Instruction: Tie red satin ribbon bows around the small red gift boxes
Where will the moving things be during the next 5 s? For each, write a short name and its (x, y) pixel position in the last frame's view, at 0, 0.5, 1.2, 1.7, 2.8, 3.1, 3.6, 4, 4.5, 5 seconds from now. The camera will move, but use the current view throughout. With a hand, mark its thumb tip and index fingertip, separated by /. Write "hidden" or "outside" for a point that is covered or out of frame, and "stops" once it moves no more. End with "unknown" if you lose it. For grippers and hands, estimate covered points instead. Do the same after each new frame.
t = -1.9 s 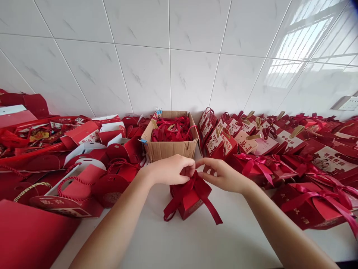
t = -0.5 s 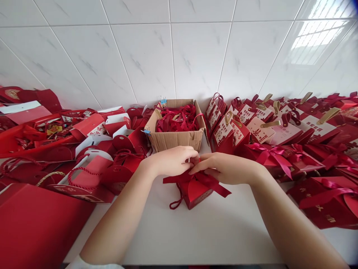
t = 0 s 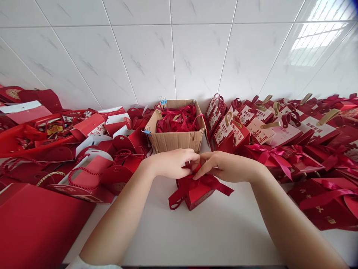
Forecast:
red satin ribbon: (196, 179) (195, 180) (195, 181) (195, 181) (195, 180) (195, 179) (195, 178) (199, 174) (198, 173) (201, 172)
left hand: (191, 173)/(194, 172) (191, 179)/(192, 173) (190, 178)/(193, 176) (189, 177)/(190, 175) (195, 174)/(191, 167) (187, 171)/(193, 172) (194, 176)/(188, 172) (200, 173)/(190, 173) (208, 171)/(196, 172) (206, 175)/(198, 170)
right hand: (213, 171)/(191, 181) (211, 171)/(192, 184) (211, 172)/(191, 183) (211, 172)/(191, 183) (212, 173)/(193, 185) (212, 173)/(193, 184) (210, 171)/(192, 182) (209, 168)/(203, 168) (209, 169)/(202, 170) (212, 168)/(209, 169)

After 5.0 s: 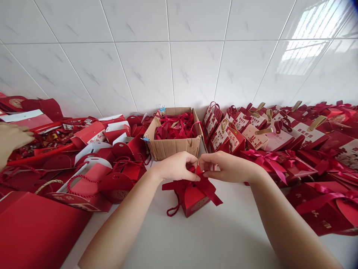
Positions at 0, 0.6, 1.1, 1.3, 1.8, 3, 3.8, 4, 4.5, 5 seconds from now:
small red gift box with cord loop: (194, 197) (194, 197) (194, 196) (192, 196) (194, 189) (186, 175) (186, 175) (186, 175) (187, 175) (192, 183)
red satin ribbon: (199, 178) (198, 177) (190, 175) (187, 176) (192, 167) (188, 162) (188, 163) (188, 164) (190, 162) (194, 169)
left hand: (203, 181)/(195, 177) (203, 183)/(190, 175) (200, 156)/(191, 172) (200, 157)/(190, 173) (191, 171)/(186, 165) (191, 165)/(182, 159) (194, 158)/(183, 160) (195, 157)/(184, 160) (194, 161)/(182, 160) (196, 173)/(188, 168)
right hand: (209, 174)/(206, 175) (210, 172)/(209, 172) (201, 178)/(196, 182) (199, 182)/(191, 186) (212, 176)/(210, 178) (202, 180)/(185, 184) (197, 181)/(181, 176) (197, 181)/(191, 185) (205, 184)/(197, 190) (206, 166)/(207, 171)

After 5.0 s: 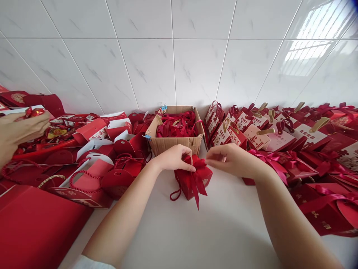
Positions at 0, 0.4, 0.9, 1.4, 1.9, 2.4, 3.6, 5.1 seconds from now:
red satin ribbon: (195, 167) (195, 168) (193, 167) (194, 167) (194, 167) (192, 167) (187, 167) (192, 169)
left hand: (198, 171)/(190, 166) (198, 170)/(187, 164) (199, 161)/(187, 163) (199, 169)/(185, 163) (199, 172)/(185, 164) (198, 156)/(187, 164) (190, 158)/(178, 161) (188, 146)/(179, 164)
right hand: (207, 164)/(208, 169) (197, 160)/(211, 167) (198, 154)/(209, 165) (202, 159)/(210, 161) (206, 157)/(213, 159) (208, 145)/(210, 150) (189, 169)/(195, 176) (223, 164)/(211, 164)

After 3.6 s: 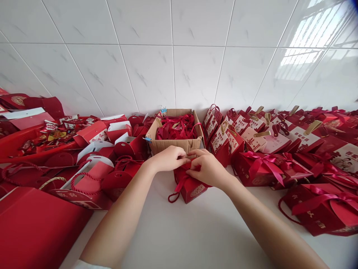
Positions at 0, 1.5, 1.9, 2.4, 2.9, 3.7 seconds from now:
left hand: (190, 160)/(178, 163) (188, 148)/(179, 166) (189, 153)/(179, 167) (187, 151)/(179, 165) (187, 149)/(179, 163) (141, 131)/(143, 140)
right hand: (189, 171)/(195, 177) (222, 165)/(211, 166) (220, 166)/(206, 167) (219, 165)/(210, 170) (219, 163)/(211, 167) (220, 187)/(208, 163)

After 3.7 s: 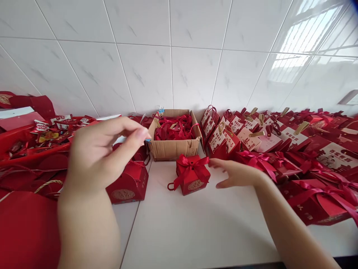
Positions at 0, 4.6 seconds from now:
left hand: (148, 133)/(149, 142) (124, 169)/(124, 170)
right hand: (219, 185)/(207, 162) (228, 160)/(221, 148)

